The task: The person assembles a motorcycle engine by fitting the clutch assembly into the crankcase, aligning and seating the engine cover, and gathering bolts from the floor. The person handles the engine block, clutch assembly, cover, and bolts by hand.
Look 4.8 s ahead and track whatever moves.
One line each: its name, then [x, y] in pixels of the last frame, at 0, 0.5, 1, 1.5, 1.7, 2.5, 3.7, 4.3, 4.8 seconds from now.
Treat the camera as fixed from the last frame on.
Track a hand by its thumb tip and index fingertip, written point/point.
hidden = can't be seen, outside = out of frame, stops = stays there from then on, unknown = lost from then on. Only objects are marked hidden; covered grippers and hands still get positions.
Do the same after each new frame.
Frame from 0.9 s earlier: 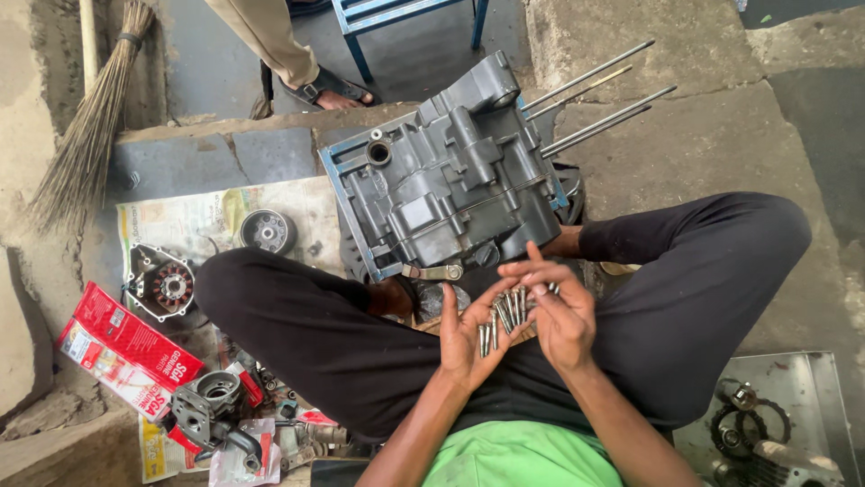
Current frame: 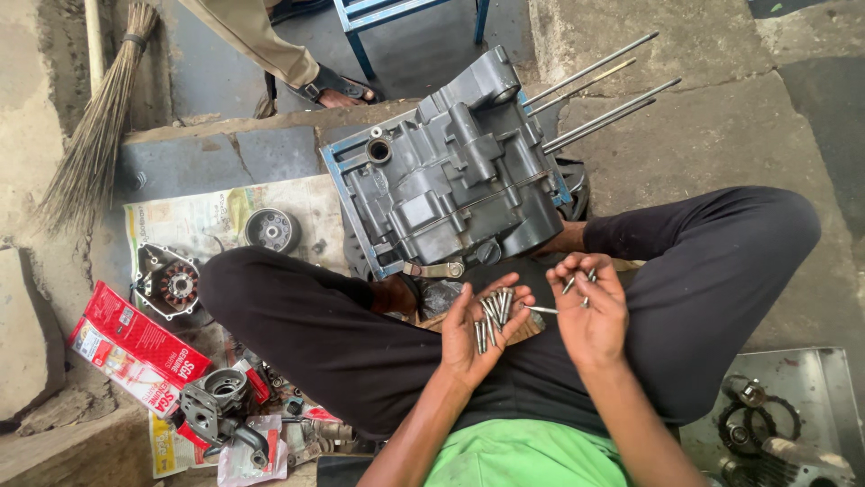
handful of steel bolts: [493, 315] [488, 311] [495, 309] [490, 306] [491, 308] [503, 311] [512, 303] [499, 322] [513, 307]
small bunch of steel bolts: [573, 287] [554, 305] [554, 313] [554, 323] [547, 321] [547, 317] [512, 338] [540, 317] hidden
left hand: [467, 282]/[515, 278] [451, 279]/[507, 272] [453, 279]/[507, 268] [451, 279]/[504, 268] [452, 278]/[508, 271] [440, 279]/[518, 272] [443, 280]/[526, 273] [440, 280]/[525, 294] [436, 280]/[528, 272]
right hand: [576, 279]/[578, 269] [551, 306]/[546, 315] [524, 318]/[533, 310] [567, 327]/[526, 289] [556, 324]/[526, 290] [543, 310]/[540, 307] [509, 351]/[492, 328] [532, 327]/[515, 313] [505, 351]/[473, 336]

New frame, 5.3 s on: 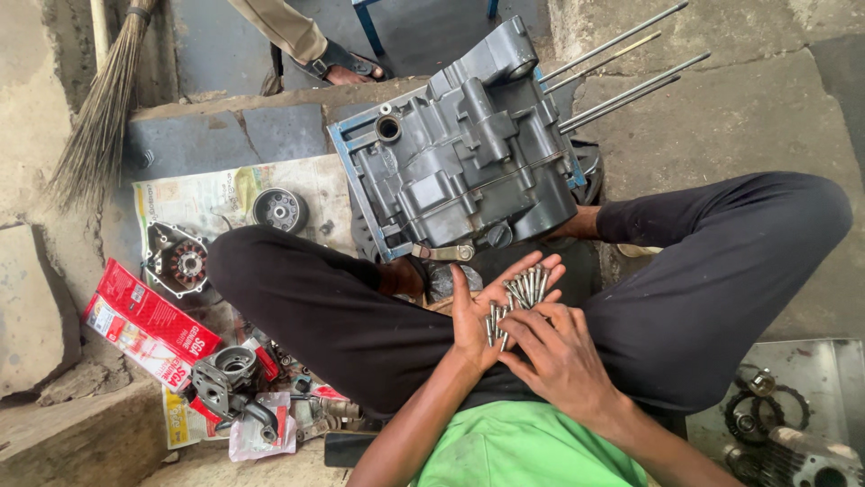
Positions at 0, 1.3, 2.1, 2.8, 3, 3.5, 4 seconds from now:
handful of steel bolts: [516, 298] [502, 316] [513, 296] [519, 290] [519, 290] [516, 294] [508, 301]
right hand: [506, 359]/[506, 322] [503, 306]/[503, 293] [506, 345]/[501, 305] [487, 359]/[477, 320] [484, 360]/[474, 321] [487, 359]/[479, 314] [502, 356]/[511, 315]

